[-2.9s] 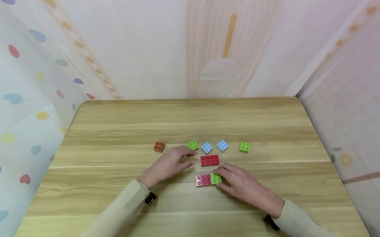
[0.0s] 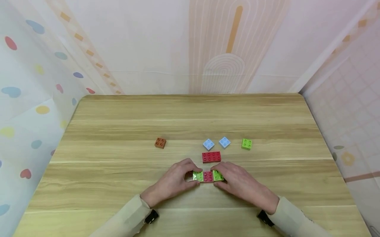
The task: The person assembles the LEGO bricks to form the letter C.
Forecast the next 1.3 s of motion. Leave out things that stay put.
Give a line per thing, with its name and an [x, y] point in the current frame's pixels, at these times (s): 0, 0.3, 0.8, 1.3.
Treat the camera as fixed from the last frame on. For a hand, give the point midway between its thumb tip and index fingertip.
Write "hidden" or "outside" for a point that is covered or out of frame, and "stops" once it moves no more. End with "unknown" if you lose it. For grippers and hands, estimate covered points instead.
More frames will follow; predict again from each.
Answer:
right hand: [204, 176] [204, 177] [205, 175] [218, 150]

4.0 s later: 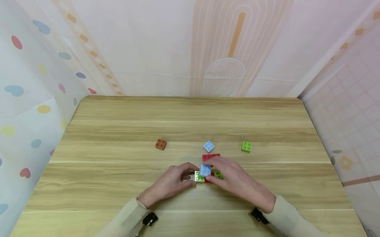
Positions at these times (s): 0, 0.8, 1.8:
square light blue brick: [205, 170] [199, 175] [199, 175]
right hand: [195, 171] [189, 176] [190, 177]

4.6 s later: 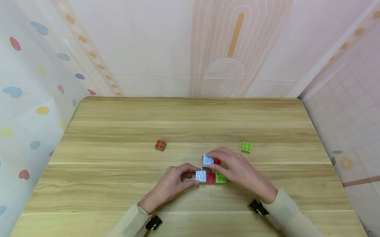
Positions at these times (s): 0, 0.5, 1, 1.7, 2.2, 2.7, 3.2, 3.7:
square light blue brick: [208, 160] [206, 168] [202, 174] stops
right hand: [198, 161] [196, 168] [192, 176] [191, 177] [192, 178] [192, 175] [212, 161] [234, 146]

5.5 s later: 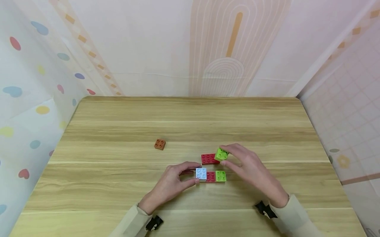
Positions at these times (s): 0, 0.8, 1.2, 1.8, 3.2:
square green brick: [221, 155] [208, 166] [203, 172] stops
right hand: [211, 155] [198, 167] [193, 174] [192, 174] [200, 158]

